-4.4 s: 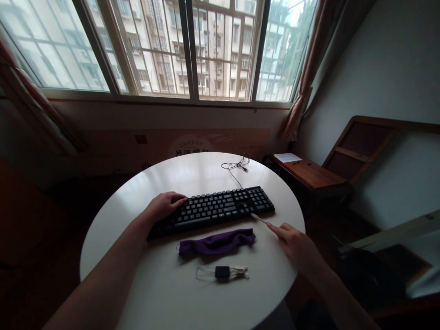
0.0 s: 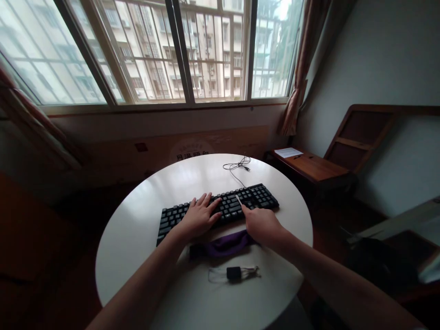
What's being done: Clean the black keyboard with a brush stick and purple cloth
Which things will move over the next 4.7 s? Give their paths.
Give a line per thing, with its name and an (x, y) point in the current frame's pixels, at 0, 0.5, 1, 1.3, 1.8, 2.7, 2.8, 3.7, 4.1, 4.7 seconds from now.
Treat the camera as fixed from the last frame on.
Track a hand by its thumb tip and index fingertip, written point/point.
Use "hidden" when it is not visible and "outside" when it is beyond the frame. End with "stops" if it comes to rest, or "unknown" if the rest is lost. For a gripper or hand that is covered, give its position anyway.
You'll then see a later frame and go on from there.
white toothbrush-style cleaning brush: (243, 206) (252, 224) (263, 197) (253, 193) (257, 197) (281, 228) (280, 217) (271, 221) (282, 196) (265, 190)
right hand: (251, 217)/(244, 206) (266, 240)/(253, 224) (269, 205)/(261, 197) (256, 196)/(250, 194) (259, 201)/(253, 196) (290, 237)/(279, 226) (290, 229)/(279, 217) (280, 230)/(269, 221) (290, 201)/(281, 194) (268, 192)/(264, 189)

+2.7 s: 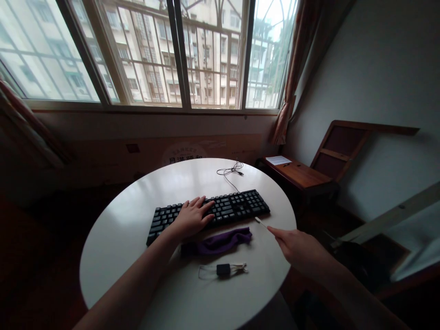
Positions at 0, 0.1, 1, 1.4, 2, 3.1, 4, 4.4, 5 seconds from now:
white toothbrush-style cleaning brush: (269, 228) (268, 218) (260, 222) (270, 198) (255, 194) (252, 200) (253, 198) (253, 193) (199, 195)
left hand: (213, 215)/(213, 202) (213, 215)/(213, 202) (213, 215)/(213, 202) (212, 215)/(213, 202) (202, 208)/(201, 199) (202, 208)/(202, 199) (202, 208)/(202, 199) (193, 201)/(193, 194) (188, 214)/(187, 220)
right hand: (276, 237)/(267, 227) (276, 228)/(267, 219) (268, 231)/(258, 222) (276, 203)/(269, 197) (258, 196)/(255, 193) (254, 202)/(250, 197) (260, 200)/(254, 195) (258, 199)/(253, 192) (207, 197)/(199, 196)

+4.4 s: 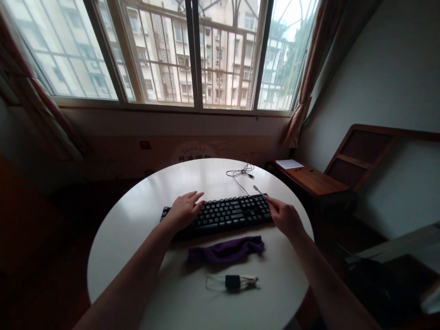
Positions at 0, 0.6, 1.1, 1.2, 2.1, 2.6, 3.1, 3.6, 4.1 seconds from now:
white toothbrush-style cleaning brush: (265, 197) (209, 196) (179, 203) (178, 203) (206, 199) (255, 188) (224, 185) (176, 205) (191, 206)
left hand: (202, 201)/(202, 194) (198, 215)/(196, 221) (207, 222)/(198, 228) (207, 223)/(197, 228) (208, 222)/(198, 229) (208, 221)/(197, 229) (182, 194)/(179, 206) (162, 214)/(163, 213) (165, 224)/(168, 213)
right hand: (271, 204)/(266, 196) (217, 198)/(209, 197) (194, 201)/(175, 205) (193, 201)/(174, 205) (221, 191)/(206, 198) (265, 182)/(254, 188) (231, 182)/(220, 185) (184, 206)/(170, 208) (203, 203)/(188, 206)

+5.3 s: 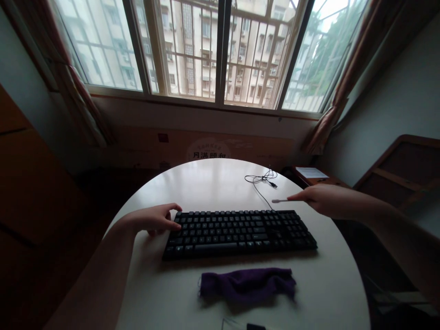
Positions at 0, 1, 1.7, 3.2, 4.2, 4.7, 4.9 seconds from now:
white toothbrush-style cleaning brush: hidden (277, 221) (276, 222) (283, 249) (289, 255) (297, 239) (302, 241)
left hand: (181, 226)/(180, 214) (204, 197)/(204, 197) (220, 224)/(225, 214) stops

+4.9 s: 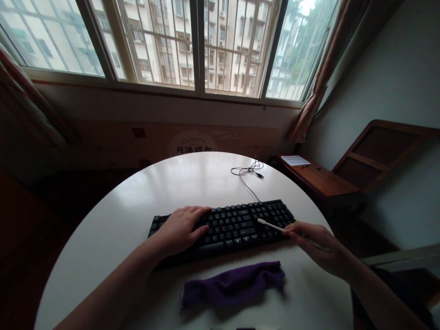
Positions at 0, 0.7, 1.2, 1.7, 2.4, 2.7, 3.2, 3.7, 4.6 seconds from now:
white toothbrush-style cleaning brush: (290, 234) (294, 236) (285, 241) (299, 232) (226, 174) (224, 188) (218, 195) (220, 187) (223, 180)
left hand: (207, 227)/(212, 211) (208, 227)/(212, 211) (208, 227)/(212, 211) (205, 223)/(209, 207) (166, 195)/(168, 199) (171, 197)/(171, 202) (176, 201)/(176, 206) stops
right hand: (294, 237)/(287, 234) (296, 239)/(290, 238) (289, 245)/(288, 251) (292, 234)/(300, 244) (228, 173)/(226, 173) (220, 180)/(219, 182) (215, 197)/(211, 189) (218, 192)/(214, 181) (220, 185)/(220, 175)

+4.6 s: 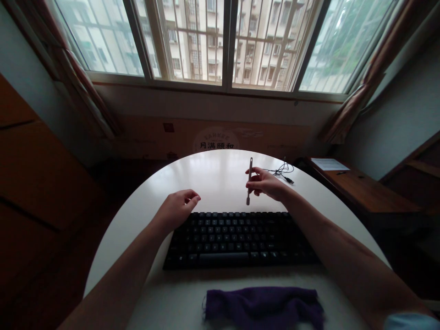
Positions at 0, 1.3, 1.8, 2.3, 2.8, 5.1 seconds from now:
white toothbrush-style cleaning brush: (250, 181) (224, 190) (226, 189) (228, 179) (194, 198) (195, 190)
left hand: (199, 198)/(199, 202) (195, 204)/(195, 208) (194, 203)/(194, 208) (180, 207)/(180, 212) (181, 208)/(180, 216) unknown
right hand: (246, 186)/(246, 174) (220, 196)/(221, 185) (221, 194)/(222, 183) (221, 184)/(228, 175) (188, 202)/(194, 193) (189, 196)/(192, 187)

